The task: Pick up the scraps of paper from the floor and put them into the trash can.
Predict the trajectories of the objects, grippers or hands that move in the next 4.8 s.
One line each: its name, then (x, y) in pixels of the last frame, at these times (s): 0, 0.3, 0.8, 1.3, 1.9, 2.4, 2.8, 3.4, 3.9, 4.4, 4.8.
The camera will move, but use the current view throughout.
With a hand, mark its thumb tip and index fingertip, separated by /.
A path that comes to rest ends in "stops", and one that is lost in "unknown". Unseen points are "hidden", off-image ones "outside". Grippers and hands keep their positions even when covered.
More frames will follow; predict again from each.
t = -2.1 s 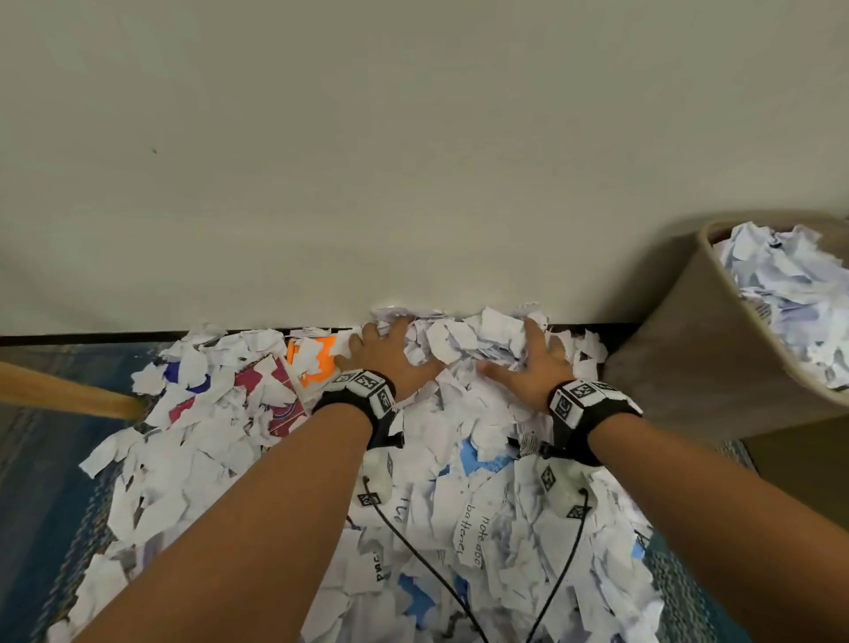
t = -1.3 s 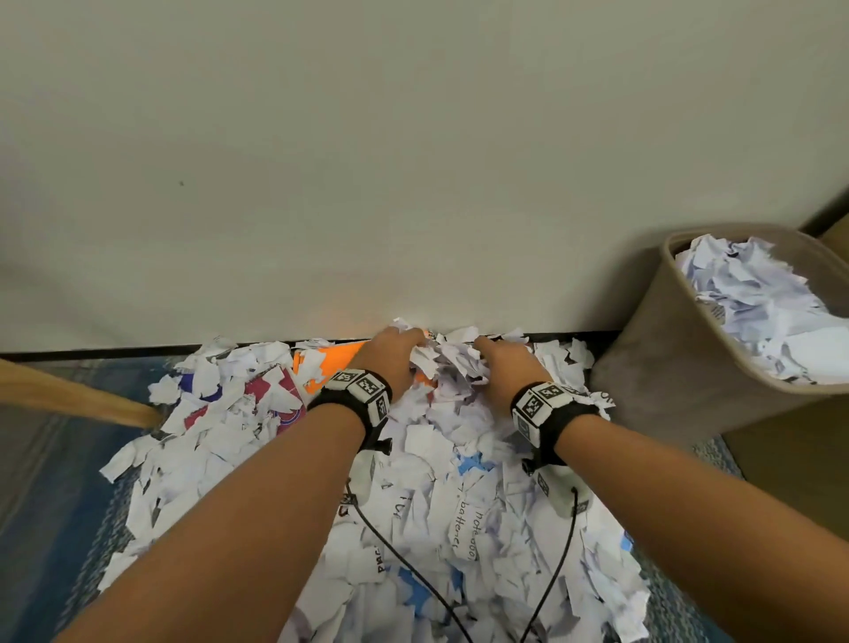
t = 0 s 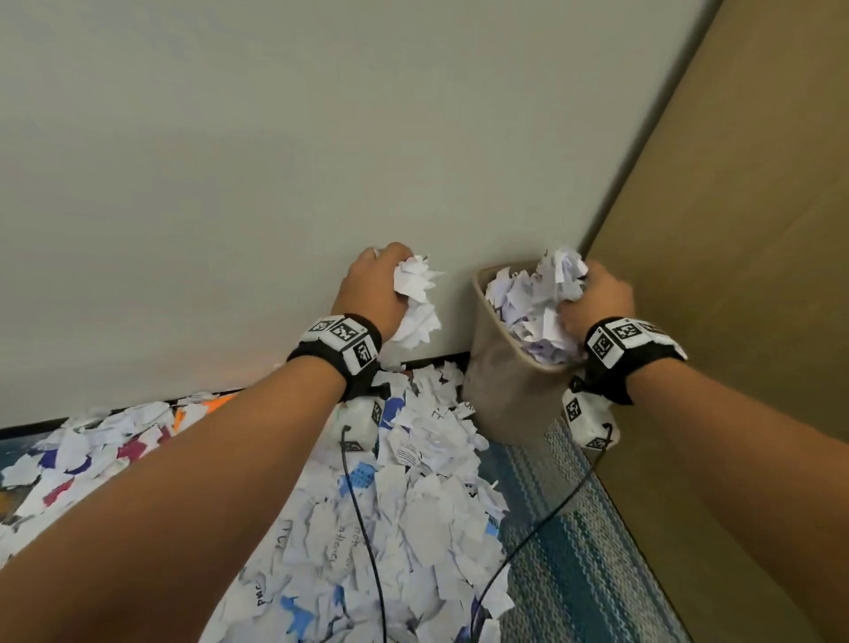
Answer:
handful of white paper scraps: (415, 300) (548, 250) (526, 284) hidden hidden hidden hidden hidden hidden hidden hidden
handful of white paper scraps: (557, 285) (550, 309) (568, 291) (568, 286) hidden hidden hidden hidden hidden hidden hidden
left hand: (401, 285)/(412, 260) (519, 257)/(542, 224) (548, 321)/(549, 282) (553, 297)/(561, 248) (488, 287)/(500, 285) (364, 354)/(369, 349) (304, 446)/(296, 410) (252, 453)/(246, 432) outside/(160, 508) (176, 468)/(170, 462) (212, 547)/(217, 464)
right hand: (566, 295)/(573, 278) (543, 323)/(561, 305) (555, 309)/(578, 287) (569, 293)/(583, 278) (617, 290)/(600, 282) (450, 313)/(444, 313) (393, 470)/(399, 419) (295, 521)/(306, 452) outside (313, 515)/(297, 496) (293, 560)/(293, 474)

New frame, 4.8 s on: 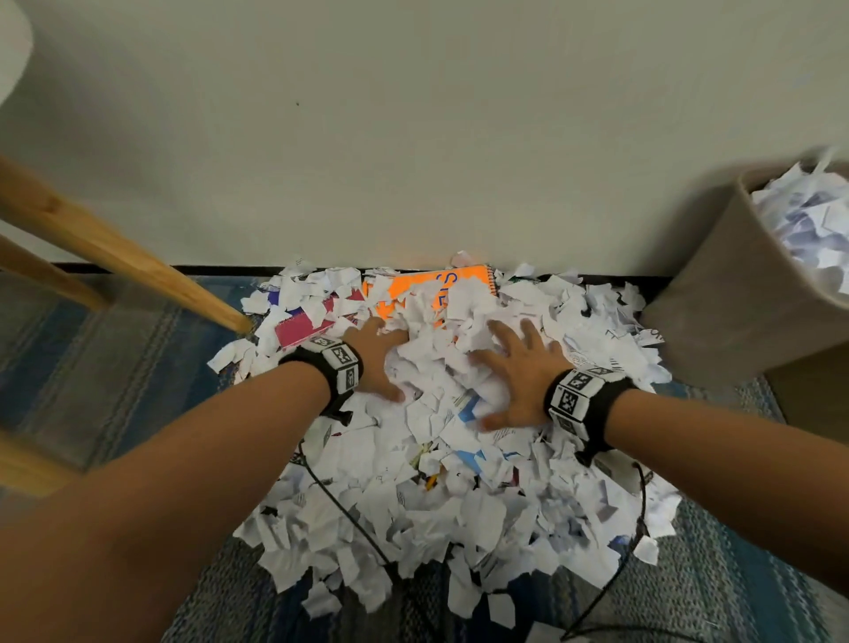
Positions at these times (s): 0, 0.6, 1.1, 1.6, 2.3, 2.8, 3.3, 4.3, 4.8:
bunch of white paper scraps: hidden (468, 337) (487, 337) (518, 345) (698, 217) outside (829, 236) outside outside
left hand: (403, 401)/(403, 334) (376, 320)/(401, 294) (394, 310)/(424, 309) (416, 300)/(442, 294) (594, 192)/(618, 168) (825, 168)/outside (797, 279)/(775, 278) (815, 215)/outside outside/(781, 286)
right hand: (479, 431)/(474, 358) (560, 351)/(545, 336) (557, 477)/(547, 398) (602, 381)/(578, 370) (737, 212)/(743, 203) outside (804, 286)/(818, 257) outside (847, 283)/(848, 284)

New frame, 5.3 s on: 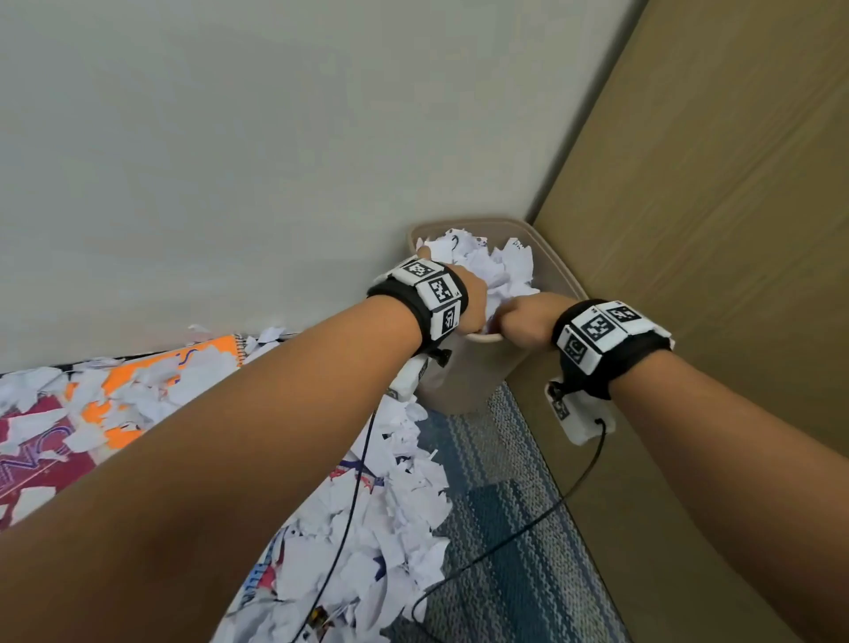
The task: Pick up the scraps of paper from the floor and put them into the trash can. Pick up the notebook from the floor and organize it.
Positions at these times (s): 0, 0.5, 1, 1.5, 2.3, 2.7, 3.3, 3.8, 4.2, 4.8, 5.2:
blue spiral notebook: hidden hidden hidden outside outside outside outside outside (61, 399) (109, 434) (139, 442)
left hand: (479, 313)/(472, 315) (361, 209)/(376, 203) (94, 439)/(102, 414) (157, 502)/(196, 444) (65, 466)/(38, 462) outside outside (15, 257)/(5, 263) (65, 315)/(52, 322) (82, 441)/(66, 425) (116, 444)/(87, 425)
right hand: (503, 320)/(494, 323) (425, 221)/(425, 222) (245, 480)/(222, 439) (272, 495)/(231, 435) (265, 468)/(273, 428) (265, 466)/(274, 426) (276, 469)/(278, 427) (266, 409)/(270, 355) (243, 392)/(242, 397) (274, 441)/(272, 421) (287, 447)/(281, 428)

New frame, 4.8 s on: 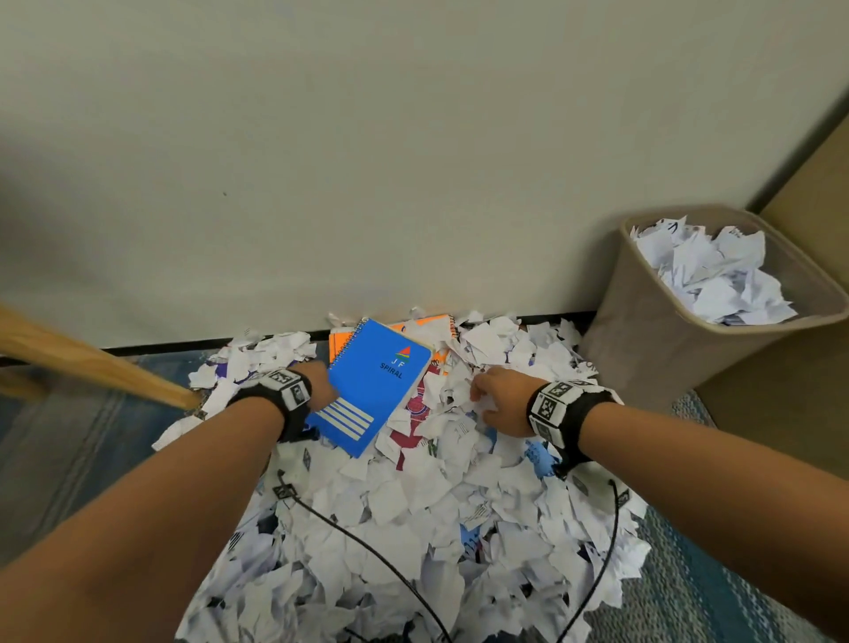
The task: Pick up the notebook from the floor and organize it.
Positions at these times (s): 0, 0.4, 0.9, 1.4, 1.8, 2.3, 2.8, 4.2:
blue spiral notebook: (370, 386) (390, 395) (421, 296) (429, 338) (486, 426) (774, 528) (725, 563) (725, 563)
maroon steno notebook: (413, 418) (413, 418) (413, 418) (413, 418) (413, 418) (413, 418) (406, 405) (457, 331)
left hand: (336, 391)/(321, 378) (356, 396)/(332, 380) (397, 262)/(380, 253) (390, 319)/(394, 310) (428, 354)/(397, 382) (421, 377)/(399, 386) (404, 397)/(355, 365) (435, 311)/(433, 290)
right hand: (481, 411)/(474, 394) (488, 418)/(479, 402) (495, 383)/(496, 334) (485, 336)/(492, 324) (520, 371)/(510, 364) (737, 441)/(717, 435) (564, 469)/(587, 468) (482, 344)/(477, 326)

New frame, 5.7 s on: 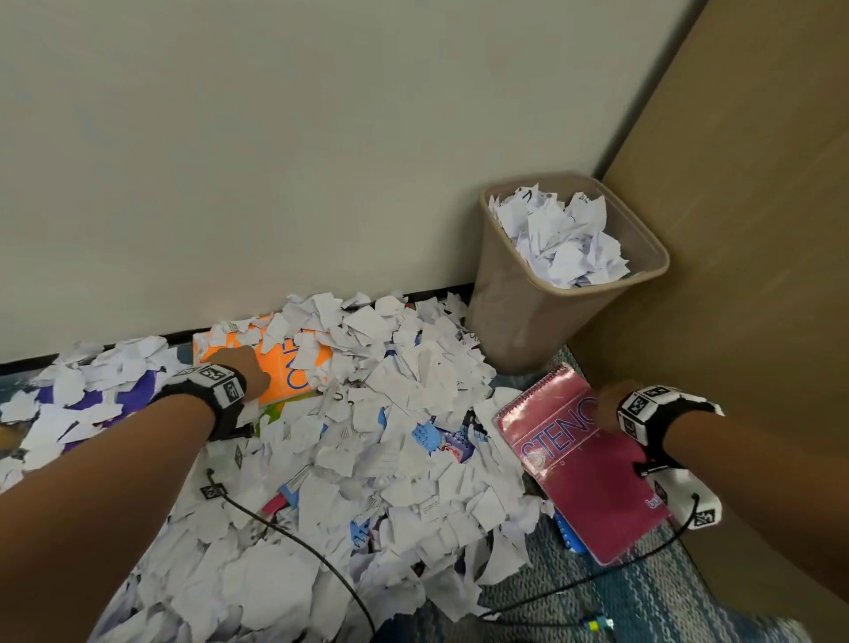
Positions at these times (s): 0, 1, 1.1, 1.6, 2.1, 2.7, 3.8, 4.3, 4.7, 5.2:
maroon steno notebook: (584, 461) (541, 510) stops
orange steno notebook: (265, 361) (239, 335) (229, 313) (172, 200) (207, 214) (201, 266) (166, 340) (195, 295) (262, 273) (543, 444)
pink spiral notebook: hidden hidden hidden (290, 388) (290, 388) (290, 388) (296, 367) (301, 382) (324, 391) (332, 379)
left hand: (266, 375)/(248, 370) (197, 325)/(190, 310) (191, 307)/(193, 281) (196, 190)/(181, 144) (154, 216)/(136, 198) (164, 292)/(160, 259) (199, 271)/(197, 255) (196, 216)/(188, 206) (234, 196)/(227, 186) (300, 359)/(292, 368)
right hand: (583, 402)/(600, 407) (433, 369)/(445, 369) (419, 371)/(430, 368) (300, 281)/(315, 280) (311, 284)/(313, 263) (317, 298)/(308, 266) (308, 323)/(307, 306) (309, 338)/(310, 315) (326, 261)/(325, 245) (530, 393)/(538, 398)

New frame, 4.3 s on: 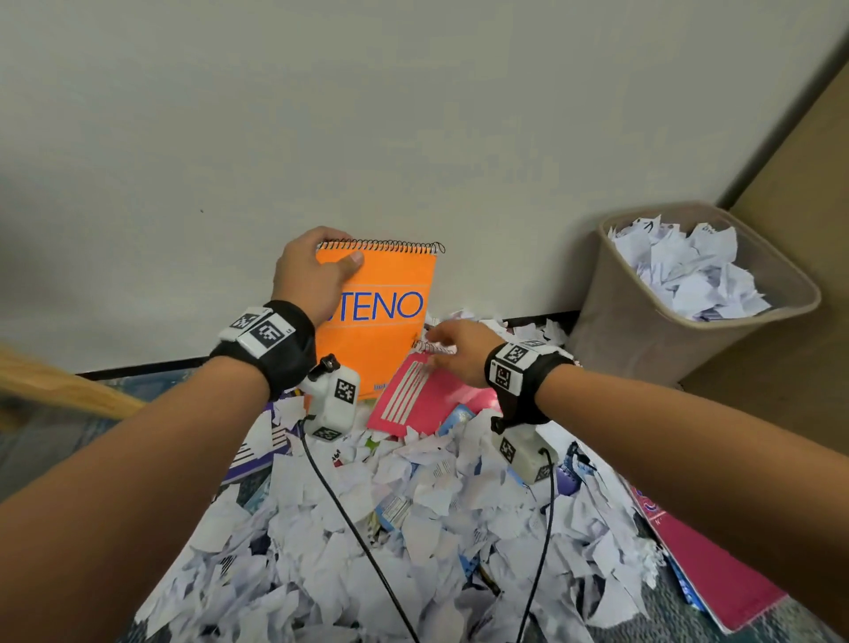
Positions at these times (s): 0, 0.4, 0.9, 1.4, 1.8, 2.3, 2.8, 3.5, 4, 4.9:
orange steno notebook: (375, 313) (440, 296) (683, 479) (719, 523) (714, 541) stops
pink spiral notebook: (427, 395) (447, 405) (446, 395) (448, 385) (452, 388) (470, 306) (547, 387) (669, 533) stops
purple spiral notebook: (259, 444) (259, 444) (259, 444) (259, 444) (259, 444) (259, 444) (259, 444) (259, 444) (181, 430) (210, 400)
left hand: (358, 246)/(353, 238) (397, 230)/(394, 222) (413, 374)/(405, 382) (398, 355)/(394, 343) (422, 382)/(396, 328) (429, 294)/(438, 270) (451, 349)/(456, 341) (265, 425)/(249, 393) (214, 453)/(199, 432) (248, 369)/(239, 378)
right hand: (431, 355)/(429, 335) (457, 286)/(454, 272) (649, 427)/(657, 433) (689, 437)/(696, 426) (585, 415)/(594, 400) (503, 341)/(522, 283) (574, 350)/(568, 355) (535, 475)/(544, 462) (431, 434)/(422, 399) (453, 436)/(455, 419)

